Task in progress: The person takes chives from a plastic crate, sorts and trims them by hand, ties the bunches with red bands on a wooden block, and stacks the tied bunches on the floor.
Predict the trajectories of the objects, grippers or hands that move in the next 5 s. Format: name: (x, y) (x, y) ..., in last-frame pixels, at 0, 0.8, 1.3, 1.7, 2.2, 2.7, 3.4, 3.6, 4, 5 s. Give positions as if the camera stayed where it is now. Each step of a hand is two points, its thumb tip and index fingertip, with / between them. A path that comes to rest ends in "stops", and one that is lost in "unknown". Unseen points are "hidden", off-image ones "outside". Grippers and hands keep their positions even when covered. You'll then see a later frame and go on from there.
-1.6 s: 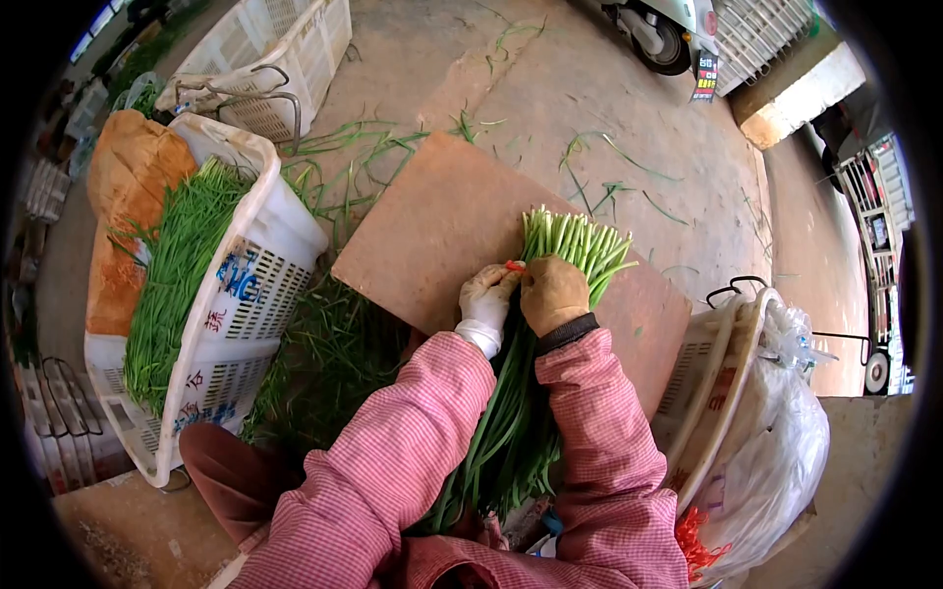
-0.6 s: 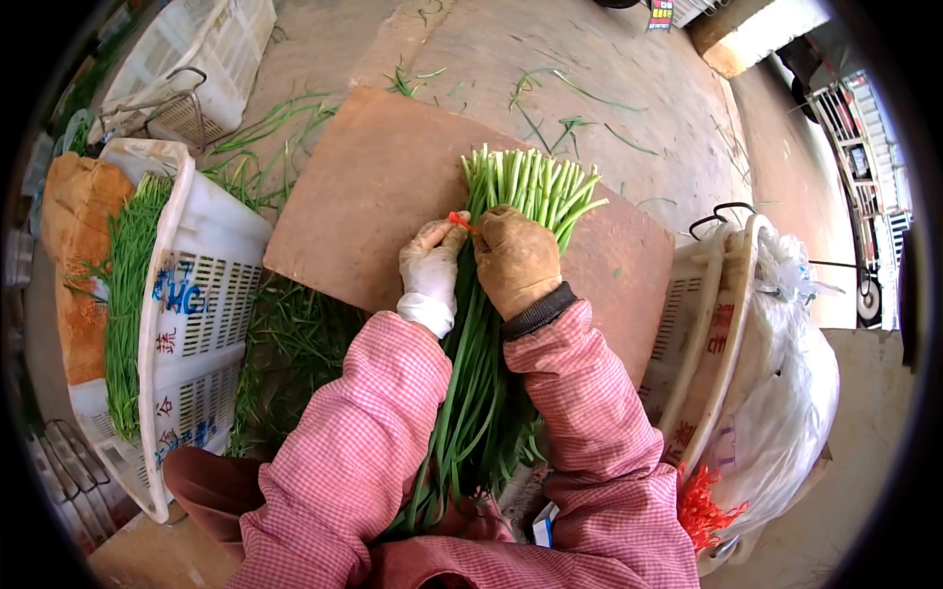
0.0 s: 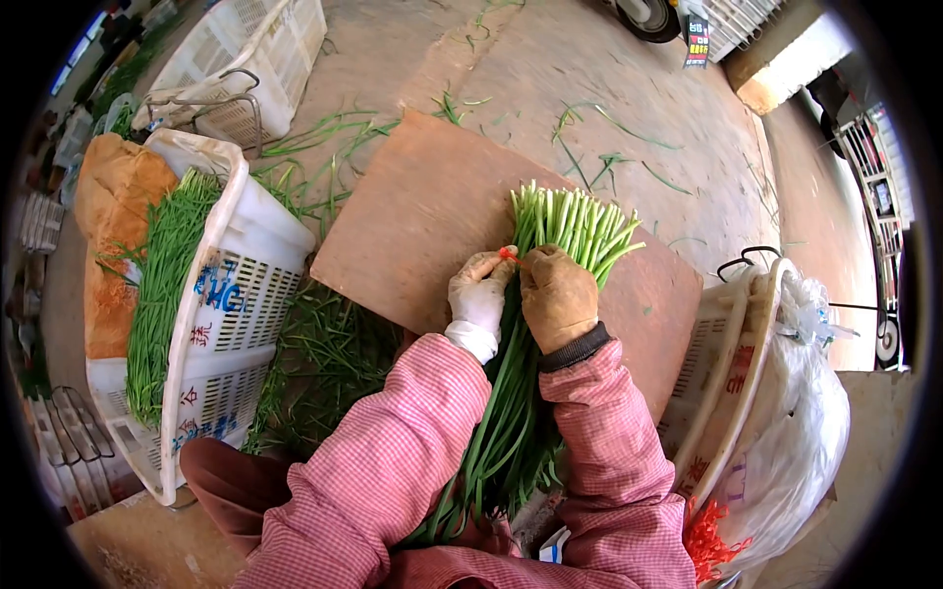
tied bunch of green chives: (523, 342) (538, 347) (532, 361) (533, 350) (540, 370) (543, 365) (655, 365) (637, 366) (642, 349) (524, 305)
red tie band: (508, 255) (558, 282) (557, 311) (561, 325) (587, 317) (576, 309) (536, 304) (538, 305) (549, 313) (455, 357)
left hand: (511, 264)/(514, 251) (519, 257)/(523, 244) (535, 318)/(528, 318) (541, 310)/(537, 305) (571, 304)/(532, 257) (545, 302)/(509, 262) (549, 351)/(635, 344) (575, 351)/(649, 364) (594, 355)/(666, 364) (439, 359)/(426, 267)
right hand: (528, 271)/(529, 272) (606, 281)/(643, 256) (510, 326)/(571, 278) (541, 319)/(577, 287) (577, 315)/(574, 301) (587, 309)/(570, 303) (533, 292)/(554, 284) (546, 301)/(566, 291) (547, 299)/(567, 285) (462, 366)/(448, 380)

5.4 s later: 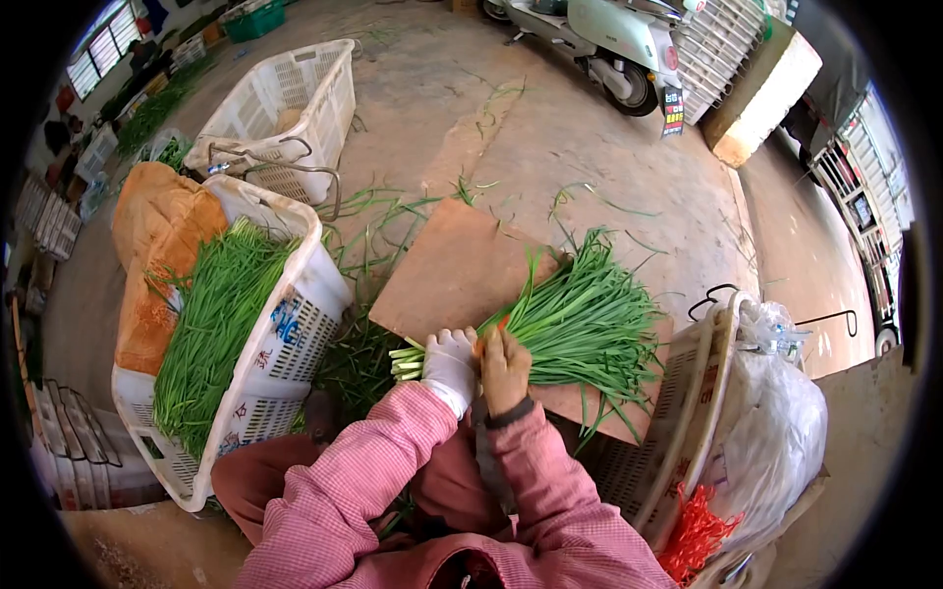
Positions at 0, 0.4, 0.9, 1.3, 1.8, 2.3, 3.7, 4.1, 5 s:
tied bunch of green chives: (545, 327) (549, 329) (556, 338) (551, 337) (466, 312) (217, 424) (236, 478) (200, 502) (244, 538)
red tie band: (489, 336) (472, 286) (477, 356) (489, 298) (400, 358) hidden (175, 445) (102, 477) (137, 512)
left hand: (469, 365)/(464, 332) (471, 363)/(463, 345) (478, 390)/(475, 326) (474, 372)/(470, 355) (414, 380)/(425, 367) (116, 525)/(147, 495) outside/(159, 563) unknown
right hand: (490, 329)/(479, 344) (480, 287)/(468, 300) (511, 337)/(496, 361) (512, 278)/(504, 300) (630, 307)/(668, 252) (251, 583)/(174, 526) (211, 517)/(137, 393) outside/(254, 559) outside

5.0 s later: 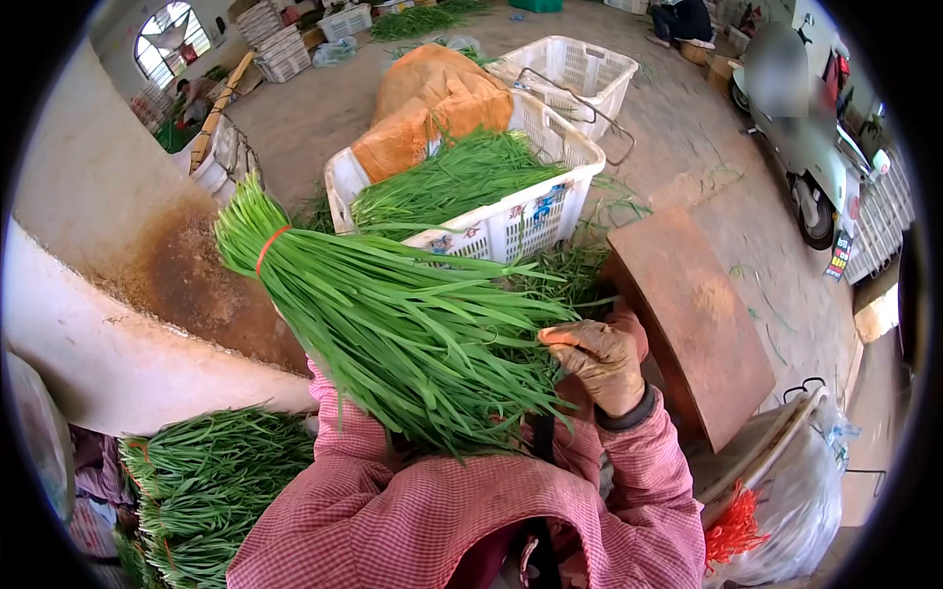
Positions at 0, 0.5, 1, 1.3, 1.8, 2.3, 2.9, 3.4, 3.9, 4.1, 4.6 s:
tied bunch of green chives: (383, 317) (379, 312) (380, 299) (379, 293) (452, 276) (390, 281) outside (238, 586) hidden hidden hidden
red tie band: (268, 247) (283, 249) (302, 245) (315, 246) (440, 274) (378, 284) outside outside hidden hidden hidden
left hand: (278, 293)/(292, 260) (278, 301)/(289, 265) (286, 287)/(316, 258) (295, 287)/(324, 260) (383, 330)/(394, 263) (338, 442)/(271, 354) unknown
right hand: (554, 357)/(550, 337) (484, 346)/(475, 340) (411, 381)/(422, 355) (518, 474)/(491, 472) (401, 257)/(404, 212) (296, 353)/(285, 280) (256, 339)/(241, 306) (354, 311)/(348, 300) (445, 295)/(441, 279) (613, 335)/(620, 313) (760, 549)/(760, 552)

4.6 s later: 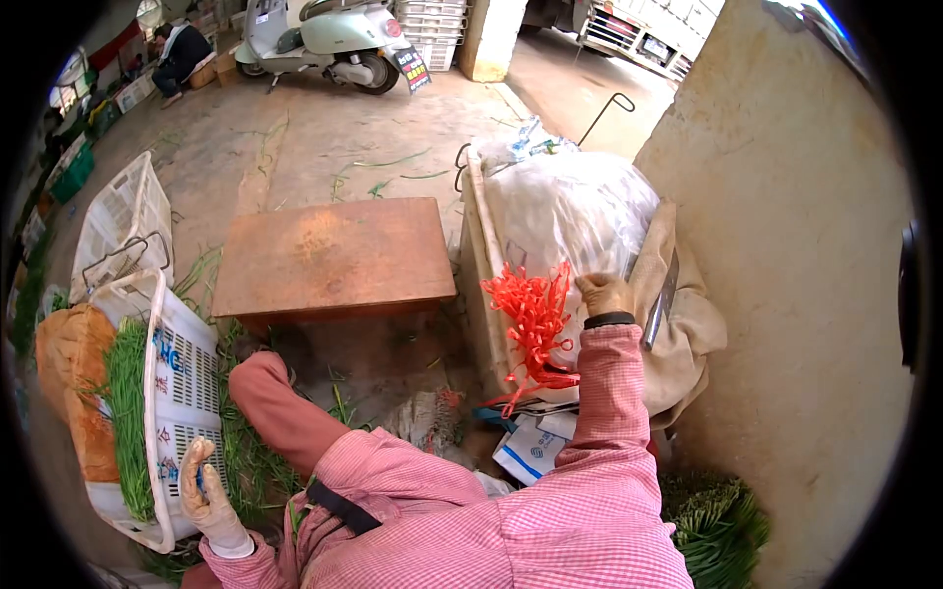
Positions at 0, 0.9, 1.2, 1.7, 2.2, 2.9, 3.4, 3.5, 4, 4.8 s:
red tie band: hidden (328, 216) (330, 243) stops
left hand: (204, 471)/(195, 448) (246, 494)/(240, 484) (290, 514)/(294, 520) (311, 509)/(314, 519) (327, 499)/(336, 521) (155, 440)/(145, 431) (204, 576)/(197, 572) (214, 572)/(207, 570) (179, 542)/(169, 537) (169, 542)/(160, 535)
right hand: (579, 275)/(584, 274) (319, 225)/(323, 220) (331, 313)/(325, 290) (333, 403)/(332, 385) (351, 394)/(355, 379) (354, 388)/(353, 368) (342, 369)/(340, 346) (344, 367)/(341, 344) (322, 376)/(318, 351) (337, 429)/(330, 398)

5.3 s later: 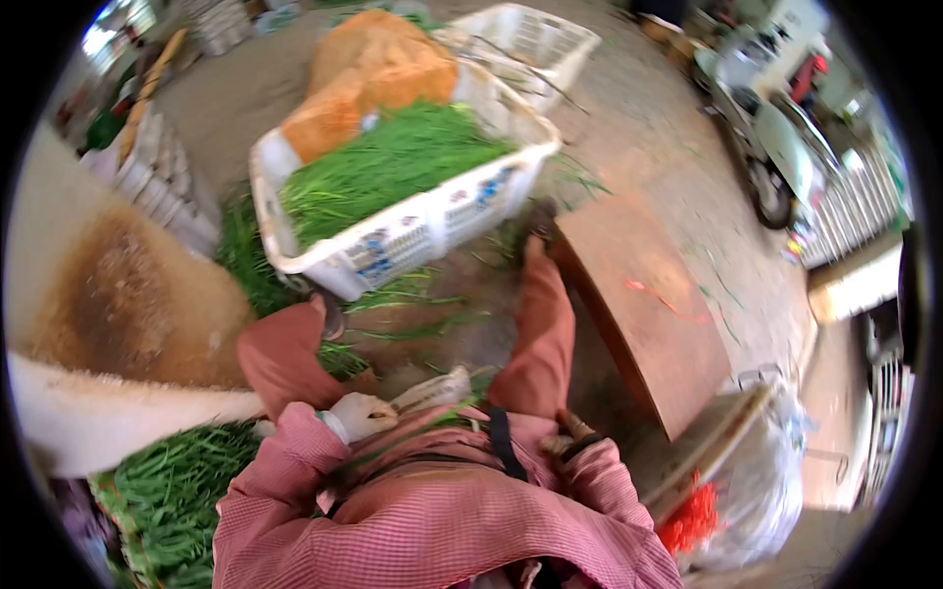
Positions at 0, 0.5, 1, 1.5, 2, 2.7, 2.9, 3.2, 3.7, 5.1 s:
loose bunch of green chives: hidden hidden hidden (303, 178) (310, 149) (331, 128) (317, 76) outside (165, 289) (340, 384)
left hand: (389, 419)/(390, 410) (277, 251)/(260, 239) (284, 233)/(262, 224) (282, 231)/(260, 221) (287, 203)/(255, 186) (340, 127)/(335, 118) (326, 73)/(313, 61) (278, 4)/outside (124, 300)/(139, 262) (340, 500)/(346, 468)
right hand: (553, 438)/(565, 413) (504, 224)/(505, 207) (303, 209)/(284, 178) (305, 199)/(286, 187) (305, 135)/(305, 139) (320, 136)/(310, 109) (303, 65)/(299, 55) (226, 18)/outside (170, 301)/(149, 222) (419, 299)/(423, 268)

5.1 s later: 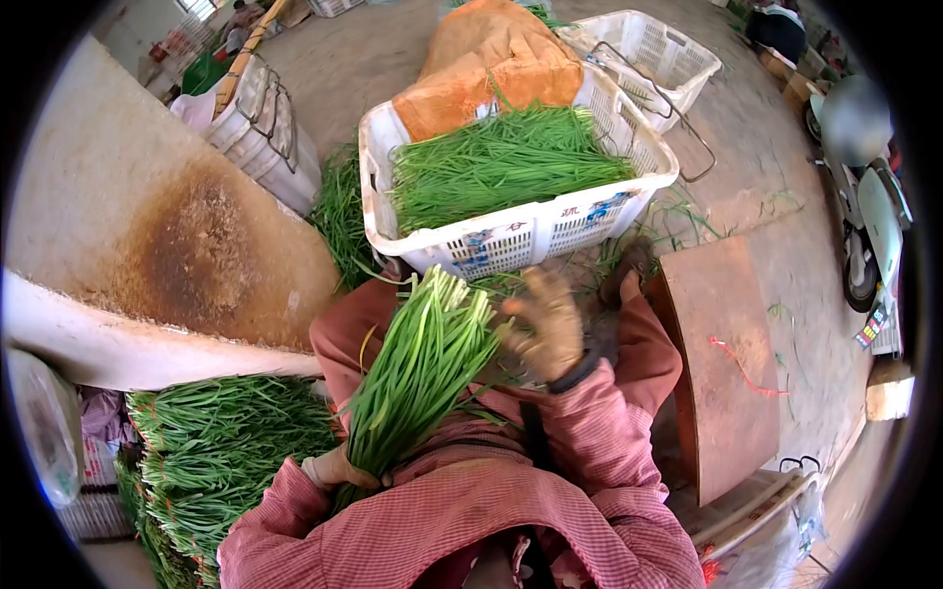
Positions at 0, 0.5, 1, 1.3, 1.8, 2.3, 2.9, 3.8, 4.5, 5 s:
loose bunch of green chives: (413, 375) (423, 362) (433, 360) (425, 361) (408, 339) (378, 317) (378, 324) (369, 332) (379, 334) (394, 360)
left hand: (380, 484)/(396, 456) (396, 471)/(402, 434) (394, 457)/(382, 418) (381, 440)/(373, 407) (342, 387)/(334, 343) (305, 350)/(310, 309) (314, 355)/(312, 308) (316, 360)/(304, 319) (325, 382)/(308, 347) (341, 414)/(326, 379)
right hand: (514, 318)/(525, 288) (500, 321)/(497, 312) (577, 282)/(578, 274) (489, 363)/(494, 300) (506, 341)/(499, 318) (532, 332)/(553, 291) (483, 324)/(481, 346) (573, 357)/(583, 344) (572, 310)/(584, 300) (498, 292)/(492, 291)

